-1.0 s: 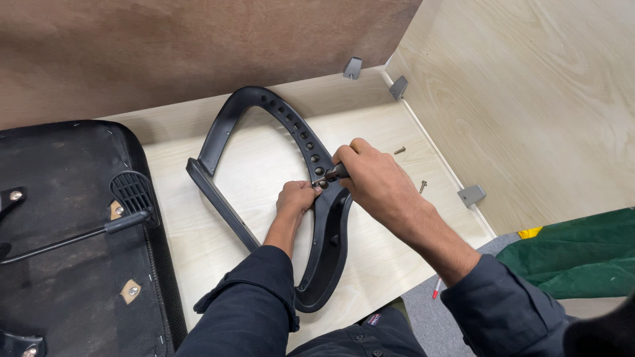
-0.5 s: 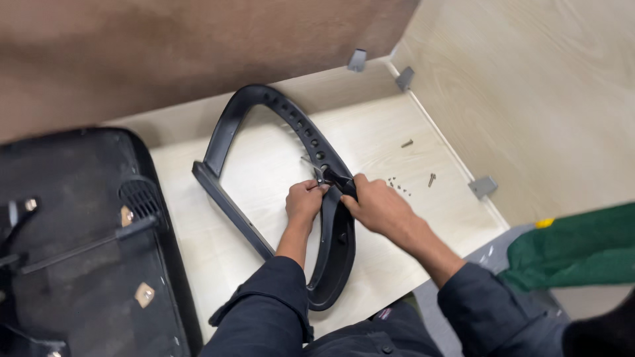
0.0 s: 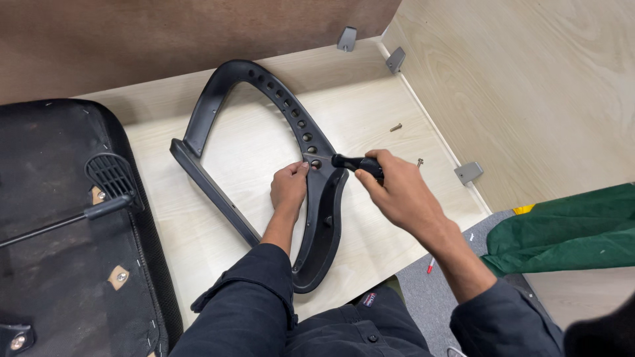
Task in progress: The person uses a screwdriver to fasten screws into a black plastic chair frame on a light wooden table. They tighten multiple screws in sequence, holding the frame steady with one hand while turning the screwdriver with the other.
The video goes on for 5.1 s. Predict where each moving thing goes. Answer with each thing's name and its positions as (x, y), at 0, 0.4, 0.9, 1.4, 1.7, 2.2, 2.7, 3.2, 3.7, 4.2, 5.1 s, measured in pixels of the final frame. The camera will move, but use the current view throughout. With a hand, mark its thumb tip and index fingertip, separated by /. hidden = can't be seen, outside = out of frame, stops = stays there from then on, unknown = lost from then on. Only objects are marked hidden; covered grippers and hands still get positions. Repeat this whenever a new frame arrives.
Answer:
black-handled screwdriver: (352, 164) (353, 161) (345, 161) (333, 144) (332, 143) (335, 148) (325, 154) (326, 152) (324, 152) (322, 157) (329, 150)
right hand: (359, 172)/(369, 162) (361, 167)/(366, 155) (349, 166)/(355, 155) (332, 143)/(349, 132) (330, 152)/(331, 127) (332, 156)/(344, 128) (320, 149)/(338, 144) (323, 157)/(343, 149) (323, 159)/(336, 148) (327, 153)/(330, 150) (330, 149)/(346, 138)

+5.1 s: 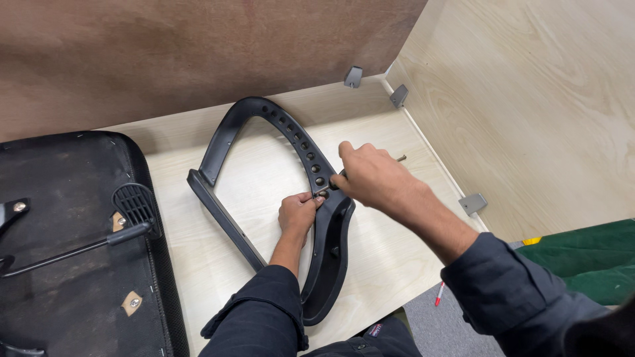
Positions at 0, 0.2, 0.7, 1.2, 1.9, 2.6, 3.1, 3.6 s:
black-handled screwdriver: (337, 180) (336, 179) (338, 179) (336, 183) (340, 181) (333, 185) (351, 185) (345, 202)
left hand: (322, 200)/(319, 197) (321, 199)/(319, 197) (321, 200)/(318, 198) (322, 201)/(320, 199) (323, 201)/(319, 199) (321, 200)/(316, 197) (318, 195)/(297, 182) (313, 190)/(315, 216)
right hand: (338, 180)/(353, 170) (349, 181)/(343, 171) (341, 197)/(335, 163) (339, 177)/(352, 174) (349, 195)/(341, 172) (336, 183)/(339, 179) (346, 186)/(353, 177) (379, 195)/(365, 175)

